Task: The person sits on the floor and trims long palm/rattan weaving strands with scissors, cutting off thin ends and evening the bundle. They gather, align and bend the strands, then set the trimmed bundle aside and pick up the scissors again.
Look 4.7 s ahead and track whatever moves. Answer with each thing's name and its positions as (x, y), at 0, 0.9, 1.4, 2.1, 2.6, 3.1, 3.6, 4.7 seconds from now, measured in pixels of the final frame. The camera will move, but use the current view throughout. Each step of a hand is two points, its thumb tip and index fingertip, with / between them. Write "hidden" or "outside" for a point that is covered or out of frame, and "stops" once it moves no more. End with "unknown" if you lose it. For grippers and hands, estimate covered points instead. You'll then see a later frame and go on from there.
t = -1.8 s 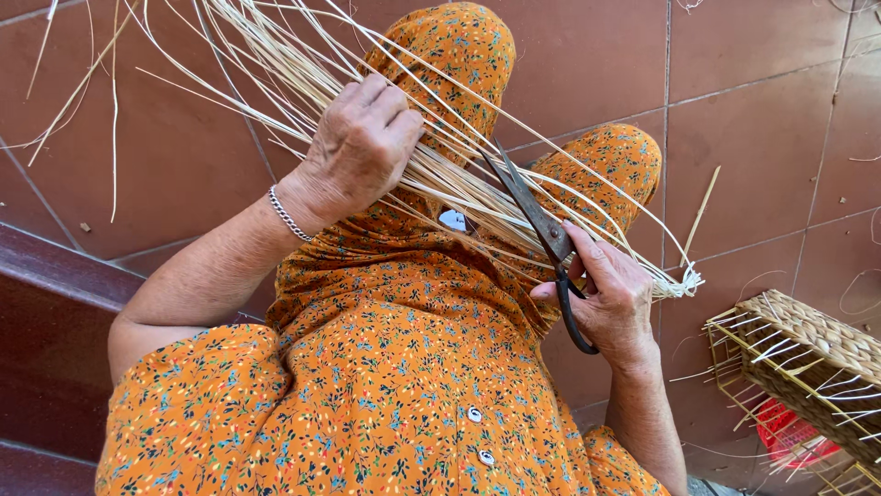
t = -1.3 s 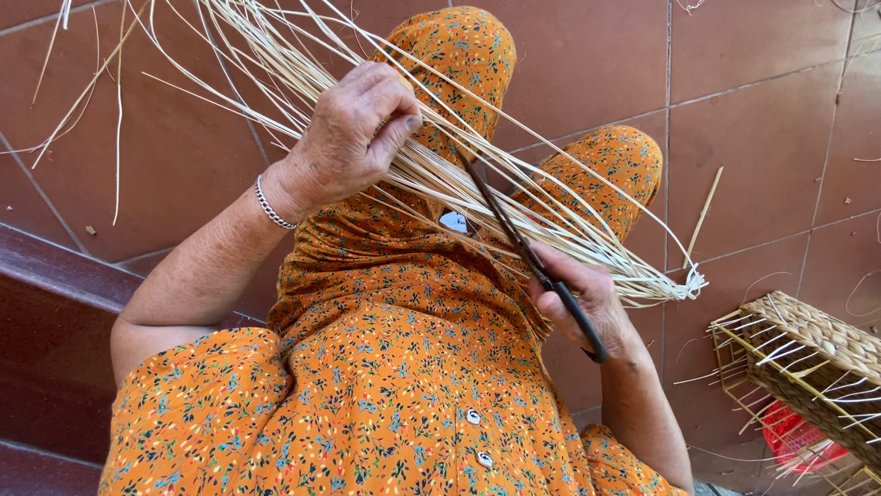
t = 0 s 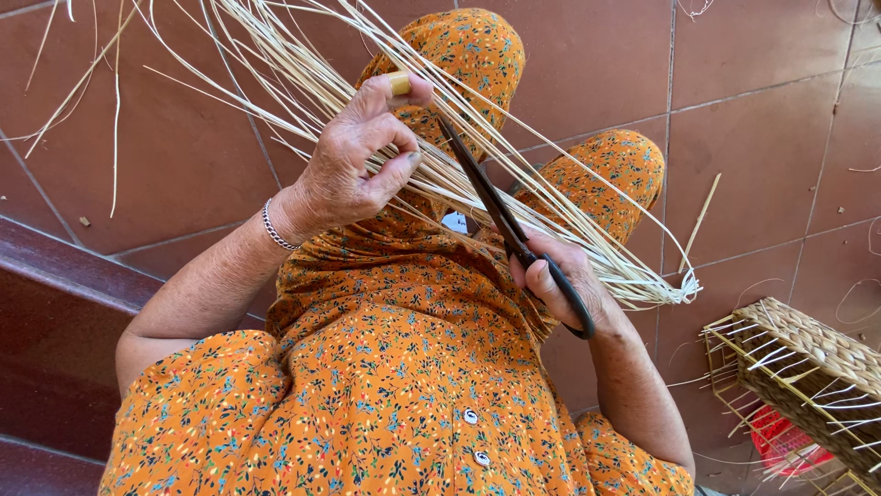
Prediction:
black-handled metal scissors: (520, 245) (546, 247) (572, 272) (554, 276) (560, 262) (561, 151) (579, 185) (685, 274)
bundle of long pale weaving strands: (434, 168) (436, 171) (438, 175) (439, 180) (412, 157) (414, 126) (436, 71) (449, 56)
left hand: (414, 154)/(408, 154) (399, 136)/(397, 141) unknown
right hand: (534, 268)/(501, 233) (542, 268)/(531, 221) (569, 313)/(564, 243) (556, 327)/(554, 259) (553, 320)/(563, 240) (530, 205)/(574, 130) (580, 204)/(592, 173) (694, 276)/(708, 269)

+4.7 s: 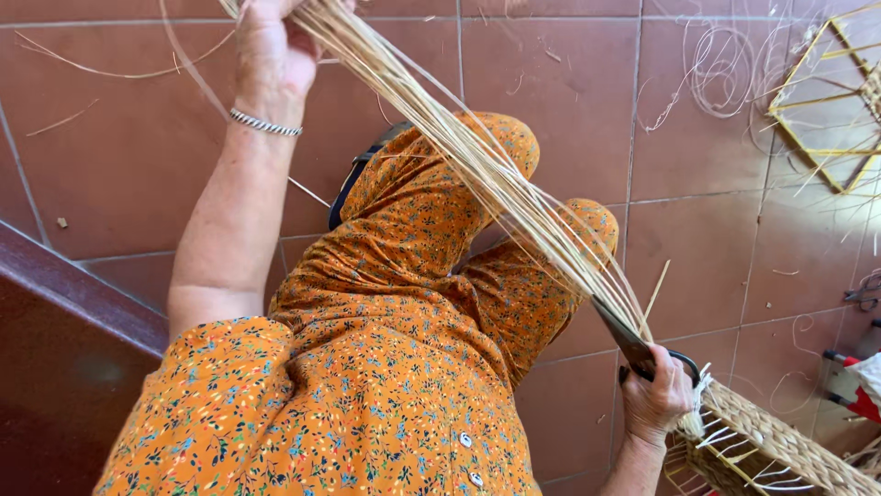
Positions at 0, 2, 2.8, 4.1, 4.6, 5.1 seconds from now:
black-handled metal scissors: (639, 351) (685, 322) (741, 416) (518, 408) (649, 490) (649, 490)
bundle of long pale weaving strands: (454, 141) hidden (463, 198) (542, 263) (540, 235) (562, 225)
right hand: (646, 354)/(658, 348) (654, 341)/(711, 326) (669, 396)/(714, 395) (502, 374)/(503, 381) (673, 331)/(673, 301) (687, 249)/(725, 217)

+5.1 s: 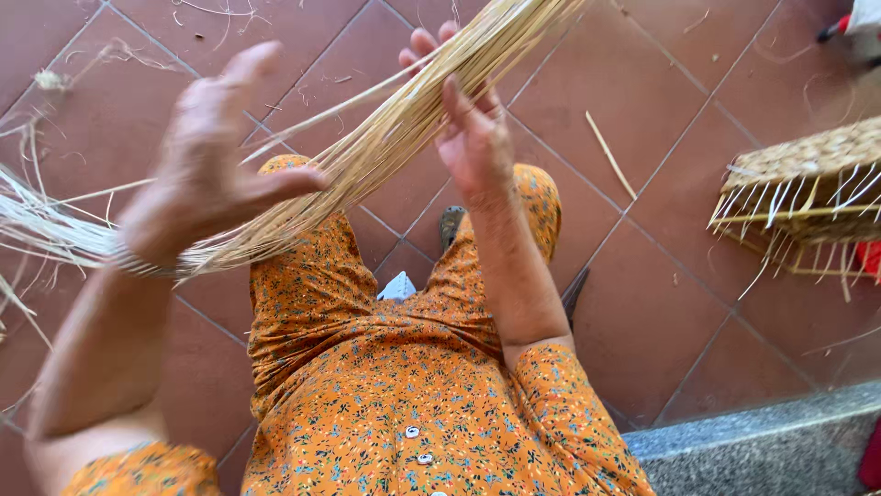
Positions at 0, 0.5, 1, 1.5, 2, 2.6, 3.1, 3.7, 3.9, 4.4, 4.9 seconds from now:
bundle of long pale weaving strands: (351, 168) (346, 146) (335, 165) (323, 117) (324, 109) (319, 174) (312, 184) (319, 191) (321, 191) (361, 180) (387, 130)
left hand: (310, 183)/(256, 60) (353, 132)/(360, 135) (367, 25)/(369, 23) outside (417, 12)/outside (384, 4)/(365, 13) (387, 58)/(384, 40) (348, 95)/(342, 75) (374, 28)/(392, 54) (367, 53)/(406, 65) (360, 55)/(389, 51)
right hand: (452, 87)/(451, 37) (502, 91)/(455, 46) (403, 81)/(397, 42) (411, 10)/outside outside/(356, 1) (425, 32)/(358, 8) (424, 48)/(364, 28) (427, 60)/(404, 47) (409, 76)/(389, 44) (441, 70)/(385, 41) (437, 71)/(389, 36)

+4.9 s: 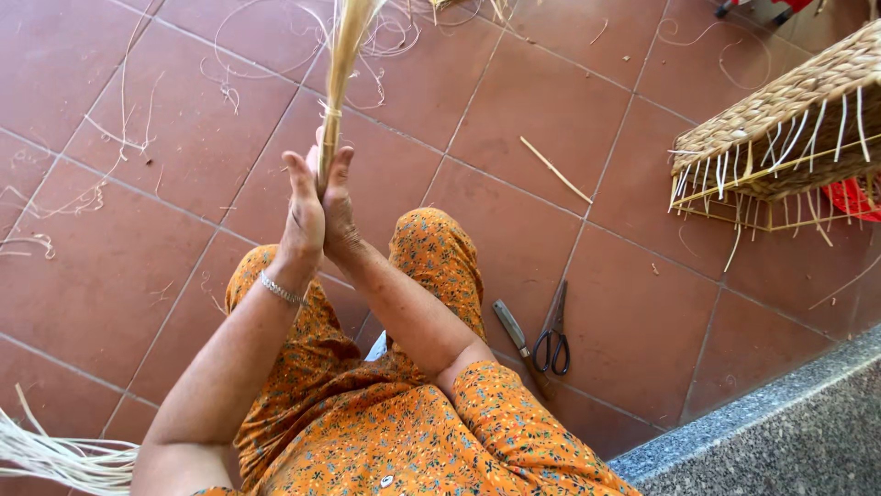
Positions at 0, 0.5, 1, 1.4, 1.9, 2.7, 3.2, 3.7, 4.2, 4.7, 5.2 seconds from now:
bundle of long pale weaving strands: (321, 207) (300, 266) (300, 258) (307, 250) (305, 268) (254, 291) (283, 246) (258, 286) (257, 276) (243, 270) (275, 260)
left hand: (278, 155)/(311, 140) (264, 146)/(282, 121) (280, 136)/(307, 121) (300, 138)/(304, 127) (252, 145)/(291, 126) (267, 243)/(273, 247) (295, 223)/(285, 202) (202, 191)/(214, 199) (247, 254)/(251, 256) (210, 213)/(217, 220) (275, 161)/(271, 159)
right hand: (346, 152)/(305, 131) (344, 164)/(299, 142) (341, 154)/(300, 139) (358, 144)/(307, 124) (342, 150)/(308, 139) (305, 184)/(300, 179) (314, 182)/(314, 178) (312, 180)/(308, 179) (333, 160)/(334, 154) (359, 142)/(349, 130) (323, 164)/(301, 154)

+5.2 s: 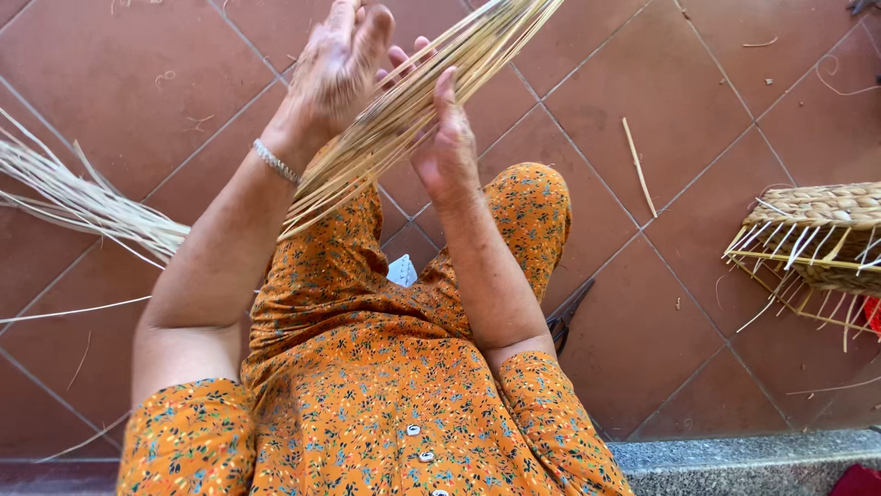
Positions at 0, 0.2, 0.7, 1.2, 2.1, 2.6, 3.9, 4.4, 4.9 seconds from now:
bundle of long pale weaving strands: (351, 158) (357, 142) (361, 132) (361, 143) (324, 127) (321, 134) outside (273, 3) (82, 223)
left hand: (403, 49)/(393, 43) (451, 80)/(428, 32) (436, 65)/(422, 35) (443, 68)/(426, 37) (430, 66)/(420, 54) (442, 56)/(412, 31) (272, 64)/(264, 20) outside outside
right hand: (451, 76)/(421, 48) (472, 86)/(414, 58) (501, 85)/(426, 37) (490, 91)/(420, 51) (474, 85)/(393, 46) (482, 74)/(396, 42) outside outside outside/(256, 11)

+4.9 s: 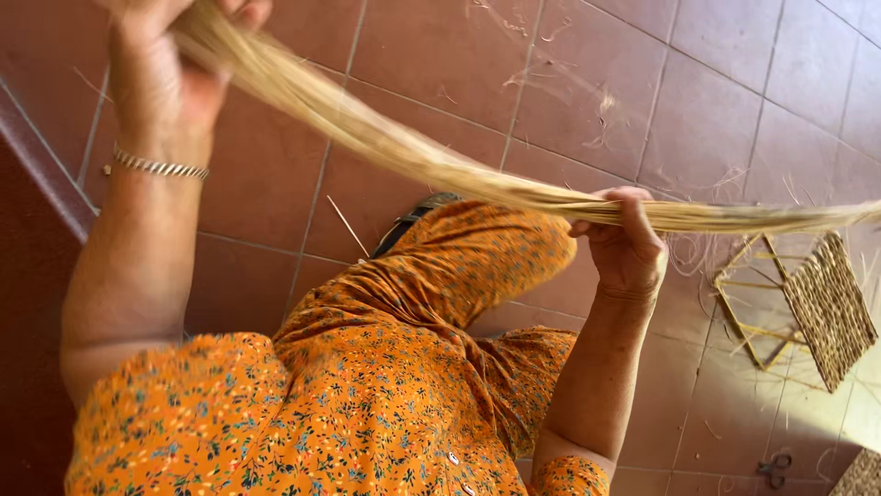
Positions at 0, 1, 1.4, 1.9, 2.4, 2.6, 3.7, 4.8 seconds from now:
bundle of long pale weaving strands: (413, 156) (582, 304) (559, 224) (370, 179) (416, 142) (488, 178) (500, 295) (584, 240)
left hand: outside/(169, 3) (588, 141)/(600, 122) (486, 36)/outside (142, 65)/(90, 41) outside outside (433, 177)/(422, 158) outside/(499, 6)
right hand: (634, 203)/(616, 199) (808, 396)/(789, 395) (728, 351)/(716, 348) (619, 152)/(599, 151) (584, 136)/(564, 132) (667, 228)/(650, 219) (745, 302)/(732, 299) (801, 434)/(784, 426)

